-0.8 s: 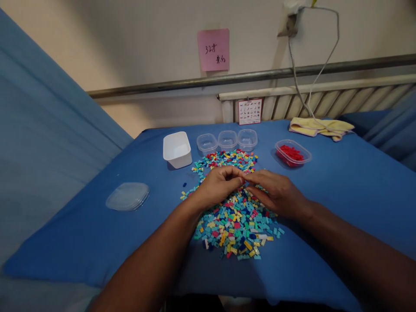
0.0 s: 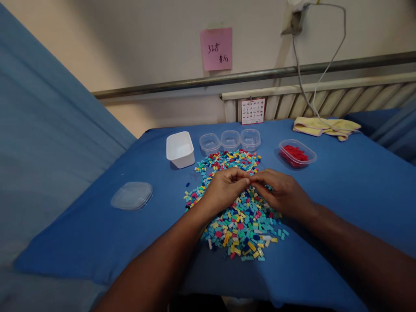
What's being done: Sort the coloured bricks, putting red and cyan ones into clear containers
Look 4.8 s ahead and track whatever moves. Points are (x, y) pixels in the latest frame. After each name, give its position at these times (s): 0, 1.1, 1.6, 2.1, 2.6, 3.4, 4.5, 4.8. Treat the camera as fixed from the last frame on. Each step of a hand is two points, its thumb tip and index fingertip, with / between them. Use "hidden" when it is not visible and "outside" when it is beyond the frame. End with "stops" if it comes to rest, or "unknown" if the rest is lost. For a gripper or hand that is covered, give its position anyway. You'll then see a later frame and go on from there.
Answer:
left hand: (250, 178)/(250, 179) (244, 180)/(244, 181) (252, 179)/(249, 185) (219, 165)/(224, 158) (221, 168)/(228, 159) (226, 170)/(228, 171) (247, 176)/(247, 175) (210, 156)/(212, 155)
right hand: (256, 185)/(249, 183) (254, 186)/(249, 185) (252, 184)/(249, 181) (303, 150)/(297, 146) (266, 174)/(258, 170) (261, 176)/(255, 173) (264, 177)/(260, 177) (300, 150)/(297, 146)

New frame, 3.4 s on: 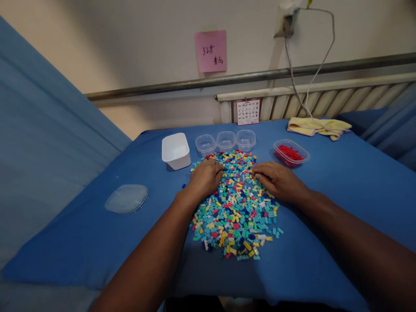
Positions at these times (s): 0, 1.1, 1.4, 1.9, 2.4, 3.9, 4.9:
left hand: (222, 171)/(224, 172) (243, 177)/(242, 176) (206, 158)/(208, 156) (207, 166)/(211, 161) (210, 170)/(209, 161) (206, 167)/(207, 159) (206, 167)/(207, 159)
right hand: (256, 177)/(250, 174) (259, 178)/(255, 178) (294, 150)/(291, 146) (261, 174)/(253, 163) (258, 175)/(252, 162) (208, 169)/(209, 162) (234, 183)/(237, 166)

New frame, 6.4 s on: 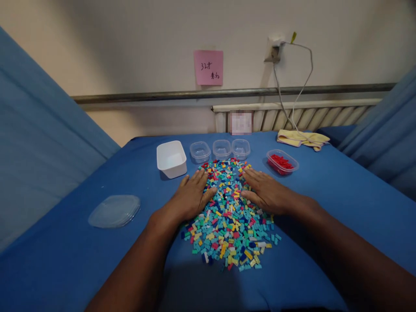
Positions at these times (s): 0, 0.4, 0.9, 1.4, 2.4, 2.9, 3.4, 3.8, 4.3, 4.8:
left hand: (217, 191)/(211, 176) (217, 189)/(212, 176) (198, 174)/(201, 172) stops
right hand: (241, 198)/(241, 178) (241, 197)/(239, 179) (251, 189)/(247, 186) (247, 175)/(241, 177) (245, 177)/(240, 179) (244, 178)/(238, 179) (284, 156)/(277, 157) (276, 153)/(272, 153) (260, 156)/(256, 155) (253, 164)/(247, 165)

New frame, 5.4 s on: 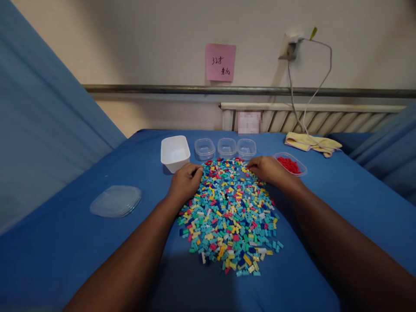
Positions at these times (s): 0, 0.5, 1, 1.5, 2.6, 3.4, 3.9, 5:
small red brick: (248, 166) (256, 165) hidden hidden hidden hidden hidden hidden
left hand: (202, 169)/(205, 171) (205, 173)/(209, 172) (206, 185)/(218, 186) (203, 182)/(213, 183) (211, 179)/(214, 180) (209, 177)/(211, 176) (221, 172)/(219, 170) (205, 167)/(206, 166)
right hand: (252, 169)/(247, 169) (259, 163)/(258, 167) (260, 160)/(256, 159) (231, 185)/(224, 186) (224, 182)/(222, 183) (222, 182)/(221, 182) (220, 174)/(215, 170) (277, 149)/(269, 147)

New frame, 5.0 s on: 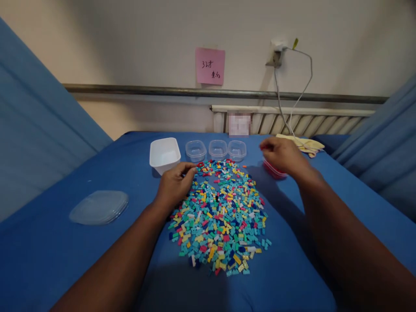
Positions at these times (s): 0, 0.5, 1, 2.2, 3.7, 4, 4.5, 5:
right hand: (265, 151)/(258, 149) (273, 153)/(267, 150) (248, 157)/(241, 156) (223, 188)/(219, 183) (230, 165)/(230, 165) (233, 167)/(229, 165) (263, 161)/(259, 158) (282, 161)/(277, 158)

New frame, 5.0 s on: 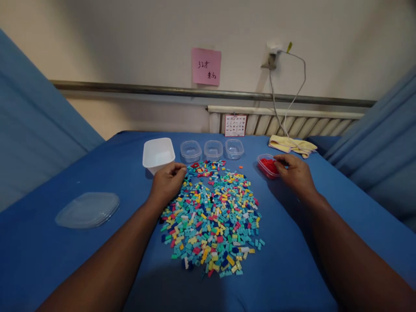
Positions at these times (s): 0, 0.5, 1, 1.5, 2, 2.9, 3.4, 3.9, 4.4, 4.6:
pile of mixed coloured bricks: (211, 216) (211, 216) (211, 216) (211, 216) (211, 216) (211, 216) (211, 216) (211, 216) (211, 216) (213, 227)
left hand: (185, 170)/(186, 169) (185, 170)/(187, 171) (186, 172)/(188, 172) (187, 172)/(190, 172) (187, 173)/(190, 172) (187, 174)/(191, 173) (188, 176)/(191, 176) stops
right hand: (276, 162)/(271, 159) (256, 172)/(251, 170) (212, 173)/(208, 172) (214, 177)/(211, 179) (201, 178)/(196, 178) (213, 165)/(209, 163) (276, 165)/(270, 163) (228, 184)/(222, 173) (198, 176)/(197, 170) (192, 187)/(193, 171)

